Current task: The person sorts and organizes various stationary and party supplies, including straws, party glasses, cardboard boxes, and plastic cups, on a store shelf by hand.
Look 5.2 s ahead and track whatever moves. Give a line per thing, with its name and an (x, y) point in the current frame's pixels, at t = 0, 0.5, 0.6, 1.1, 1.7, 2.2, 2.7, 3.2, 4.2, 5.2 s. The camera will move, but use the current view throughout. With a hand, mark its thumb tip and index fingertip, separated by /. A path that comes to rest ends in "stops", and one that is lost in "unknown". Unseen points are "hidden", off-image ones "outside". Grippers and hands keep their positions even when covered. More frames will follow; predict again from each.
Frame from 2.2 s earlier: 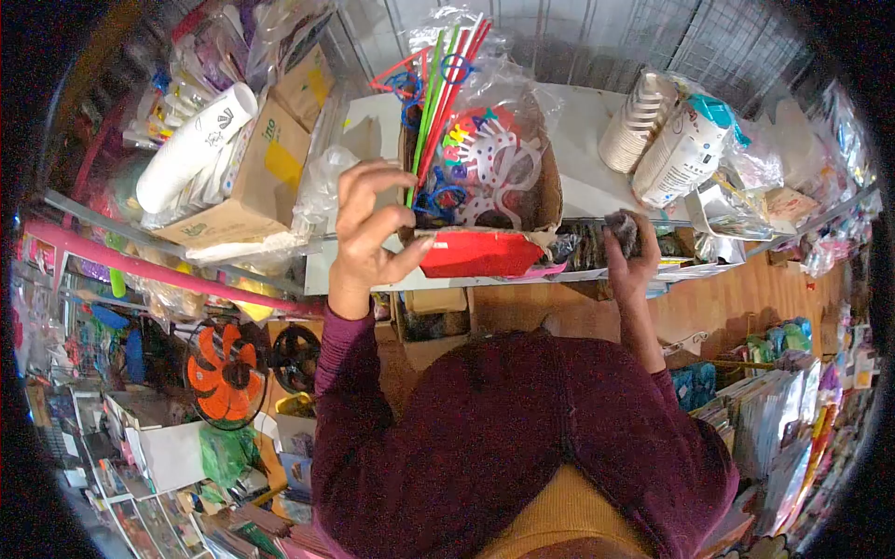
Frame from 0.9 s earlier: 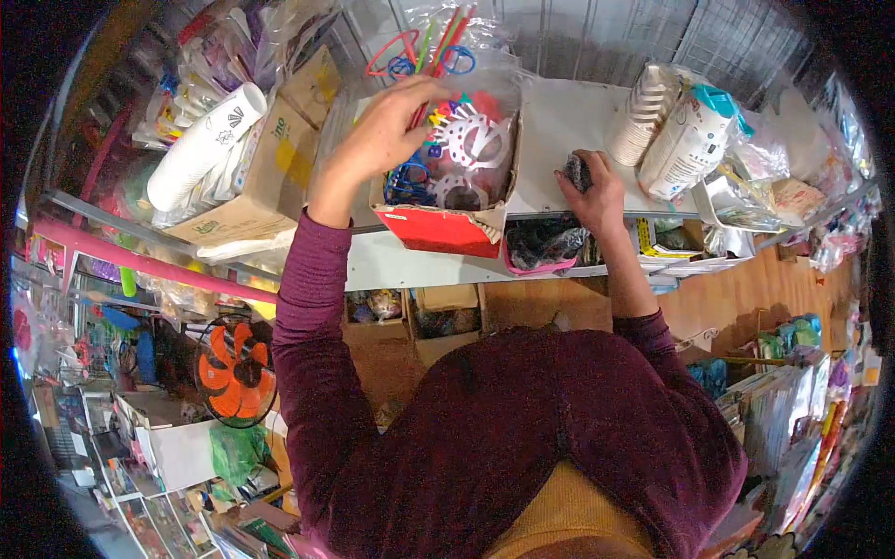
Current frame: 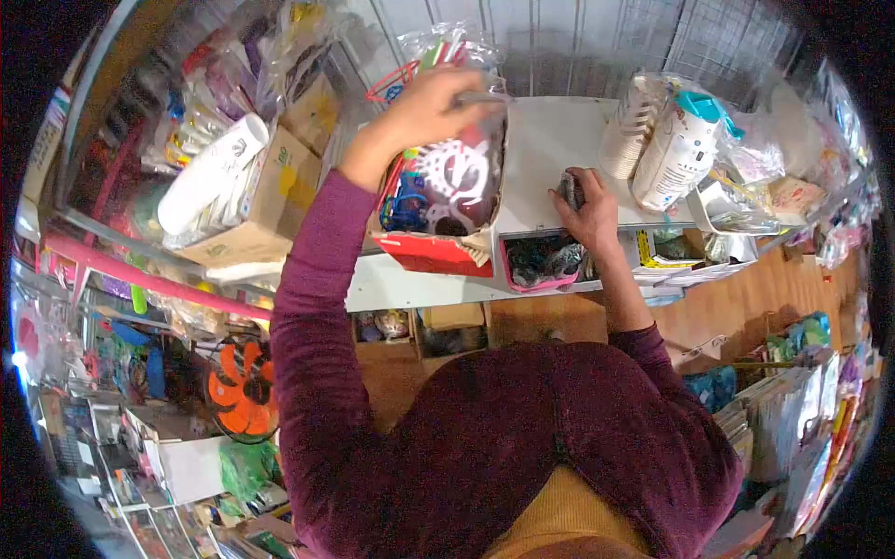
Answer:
small blue plastic balloon cup: (383, 110) (383, 110) (383, 110) (383, 110) (383, 110) (330, 123) (285, 139) (398, 169) (547, 202) (552, 196)
red plastic ring-shaped balloon stand base: (393, 84) (393, 84) (393, 84) (393, 84) (393, 84) (393, 84) (393, 84) (393, 84) (393, 84) (370, 83)
bunch of red and white plastic straws: (450, 56) (419, 61) (417, 72) (413, 125) stops
green plastic straws: (431, 56) (394, 56) (394, 69) (394, 127) stops
left hand: (482, 113)/(478, 89) (414, 88)/(418, 85) (420, 80)/(423, 65) (319, 153)/(326, 143) (355, 122)/(359, 115) (370, 140)/(372, 128) (328, 114)/(338, 104) (408, 151)/(424, 123) (377, 102)/(379, 68) (375, 68)/(372, 46)
right hand: (556, 194)/(571, 172) (556, 194)/(571, 173) (556, 194)/(571, 174) (554, 196)/(565, 174) (553, 195)/(564, 173) (554, 197)/(564, 174) (549, 189)/(562, 166) (491, 168)/(496, 99) (535, 198)/(537, 175) (543, 191)/(543, 173)

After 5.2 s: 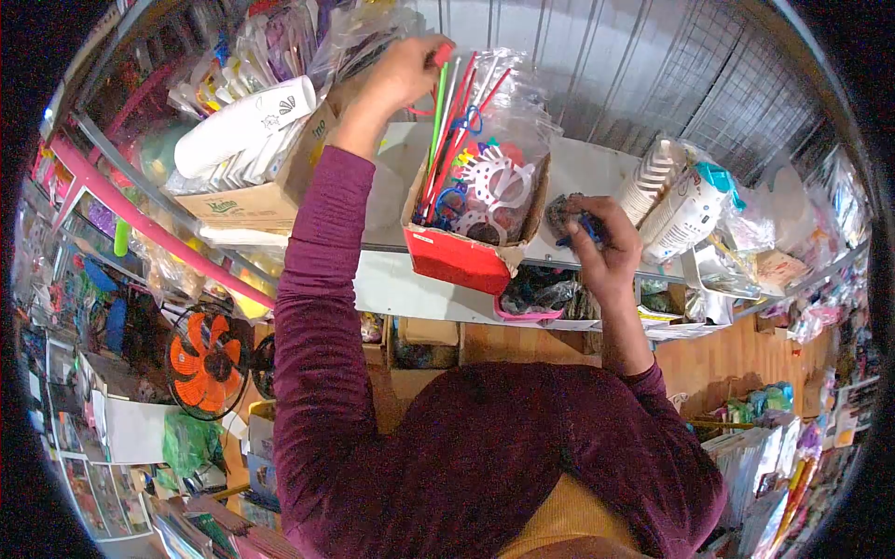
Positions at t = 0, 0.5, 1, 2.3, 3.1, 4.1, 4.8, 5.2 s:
small blue plastic balloon cup: (587, 228) (616, 228) (574, 204) (649, 249) hidden hidden hidden hidden
red plastic ring-shaped balloon stand base: (431, 84) (445, 77) (562, 137) (650, 199) (654, 212) (651, 221) (621, 234) (626, 246)
bunch of red and white plastic straws: (452, 133) (452, 133) hidden (473, 138) (530, 91) (404, 70) (428, 150) (446, 178)
green plastic straws: (436, 126) (436, 126) (436, 126) (451, 129) (501, 79) (399, 98) (428, 177) (443, 207)
left hand: (441, 71)/(442, 50) (448, 16)/outside (559, 100)/(562, 64) (490, 106)/(470, 86) outside (369, 32)/(385, 27) (345, 138)/(335, 131) (363, 166)/(348, 145)
right hand: (573, 223)/(577, 207) (601, 179)/(600, 177) (583, 163)/(573, 99) (668, 218)/(653, 168) (675, 233)/(659, 183) (670, 241)/(653, 190) (637, 265)/(623, 196) (643, 284)/(623, 197)

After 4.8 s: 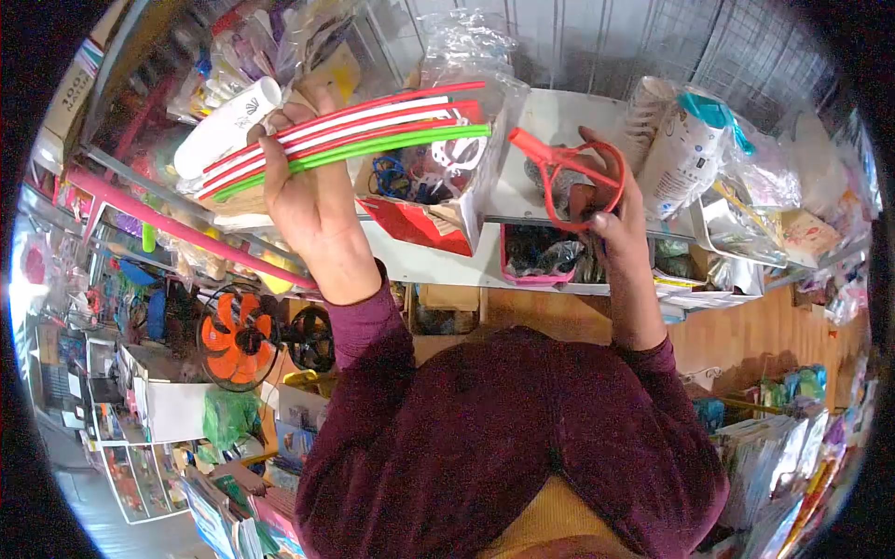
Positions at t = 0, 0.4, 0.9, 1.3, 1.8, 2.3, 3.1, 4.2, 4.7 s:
red plastic ring-shaped balloon stand base: (576, 182) (578, 194) (578, 196) (565, 206) (570, 218) (554, 232) (564, 223) (561, 224) (556, 231)
bunch of red and white plastic straws: (336, 127) (342, 149) (323, 166) (306, 197) (333, 193) (346, 189) (316, 218) (302, 215) (288, 235)
green plastic straws: (350, 150) (356, 174) (343, 187) (321, 211) (337, 210) (323, 210) (338, 199) (311, 229) (311, 266)
left hand: (262, 135)/(255, 131) (263, 158)/(255, 143) (249, 175)/(244, 154) (235, 200)/(230, 173) (232, 193)/(251, 183) (219, 204)/(256, 200) (205, 223)/(238, 203) (195, 224)/(225, 225) (153, 231)/(191, 227)
right hand: (588, 215)/(585, 139) (592, 237)/(580, 139) (589, 248)/(583, 132) (567, 257)/(578, 137) (573, 282)/(582, 141) (546, 302)/(566, 158) (573, 281)/(578, 151) (586, 271)/(549, 160) (587, 278)/(540, 166)

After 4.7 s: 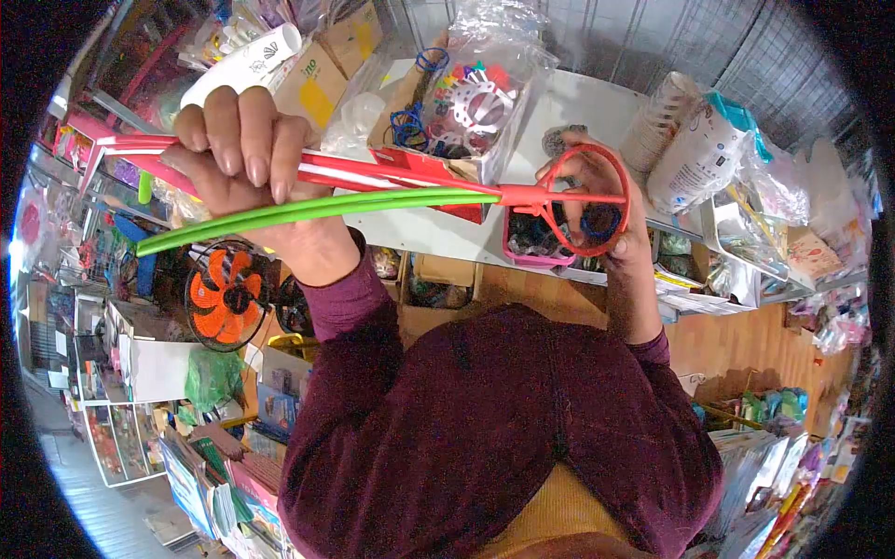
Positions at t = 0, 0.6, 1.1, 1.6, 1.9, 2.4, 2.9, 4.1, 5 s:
small blue plastic balloon cup: (601, 222) (585, 227) (580, 229) (587, 223) (586, 225) (577, 227) (581, 228) (592, 217) (597, 213)
red plastic ring-shaped balloon stand base: (580, 200) (568, 202) (565, 198) (572, 184) (570, 186) (564, 192) (568, 194) (577, 181) (588, 176)
bunch of red and white plastic straws: (301, 166) (254, 173) (260, 95) (295, 103) (280, 115) (266, 128) (272, 128) (283, 59) (259, 128)
green plastic straws: (319, 208) (294, 224) (271, 117) (451, 22) (422, 29) (349, 44) (326, 69) (393, 43) (541, 5)
left hand: (152, 151)/(195, 147) (97, 188)/(142, 171) (131, 105)/(164, 54) (164, 111)/(186, 73) (162, 131)/(191, 77) (161, 140)/(191, 90) (175, 132)/(198, 86) (279, 10)/(307, 17) (282, 59)/(331, 43)
right hand: (612, 249)/(568, 136) (607, 242)/(551, 143) (632, 205)/(552, 142) (644, 166)/(536, 151) (643, 167)/(538, 150) (633, 189)/(536, 149) (626, 207)/(544, 146) (638, 167)/(552, 146) (654, 163)/(549, 150)

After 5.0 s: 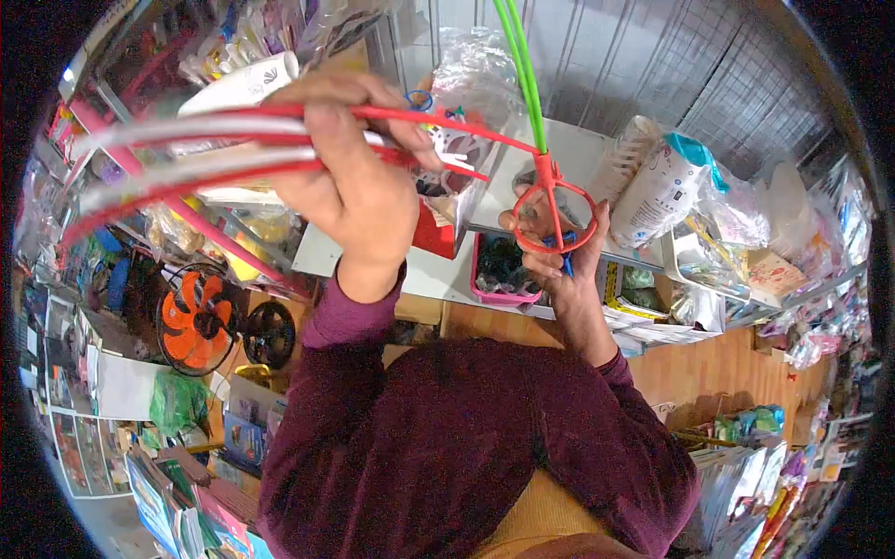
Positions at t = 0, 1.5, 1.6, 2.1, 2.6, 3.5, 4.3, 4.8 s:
small blue plastic balloon cup: (561, 247) (531, 268) (522, 276) (507, 292) (502, 297) (499, 294) (490, 295) hidden
red plastic ring-shaped balloon stand base: (554, 214) (527, 245) (518, 256) (503, 272) (500, 277) (498, 277) (471, 271) (581, 248)
bunch of red and white plastic straws: (287, 147) (284, 120) (284, 115) (336, 92) (336, 92) (322, 117) (337, 89) (346, 96)
green plastic straws: (520, 56) (398, 99) (359, 117) (404, 112) (407, 106) (406, 112) (383, 49) (412, 73)
left hand: (318, 91)/(353, 83) (282, 87)/(324, 91) (267, 90)/(316, 96) (330, 50)/(369, 68) (321, 66)/(367, 80) (339, 79)/(393, 119) (375, 72)/(398, 39) (401, 75)/(418, 54)
right hand: (614, 199)/(518, 190) (582, 252)/(504, 214) (563, 265)/(500, 223) (548, 283)/(491, 230) (547, 292)/(488, 232) (523, 309)/(495, 228) (535, 265)/(451, 233) (566, 291)/(594, 202)

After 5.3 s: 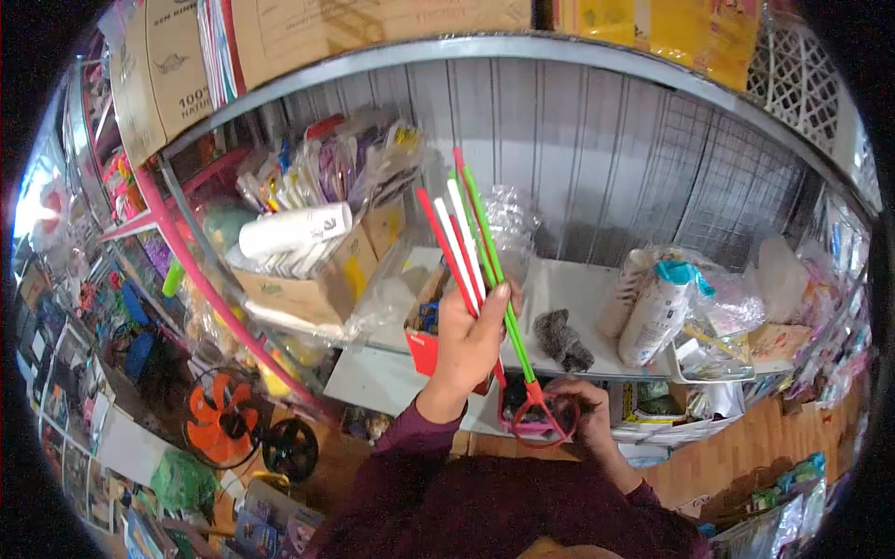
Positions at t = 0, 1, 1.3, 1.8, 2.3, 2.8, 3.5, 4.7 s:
small blue plastic balloon cup: hidden hidden (585, 257) (583, 230) hidden hidden hidden hidden
red plastic ring-shaped balloon stand base: (544, 416) (536, 445) (528, 436) (541, 442) (529, 468) (673, 228) (594, 229) (543, 188)
bunch of red and white plastic straws: (466, 279) (529, 287) (538, 324) (539, 306) (530, 346) (481, 350) (480, 348) (483, 358)
green plastic straws: (495, 273) (556, 291) (567, 252) (564, 273) (549, 321) (583, 313) (562, 298) (542, 302)
left hand: (502, 282)/(514, 294) (556, 294)/(569, 320) (553, 347)/(563, 334) (569, 322)/(582, 337) (554, 349)/(568, 367) (507, 364)/(523, 369) stops
right hand: (556, 412)/(551, 388) (557, 232)/(538, 243) (570, 202)/(556, 234) (562, 182)/(555, 213) (553, 327)/(545, 302) (573, 308)/(573, 314) (547, 306)/(561, 313) (529, 328)/(542, 330)

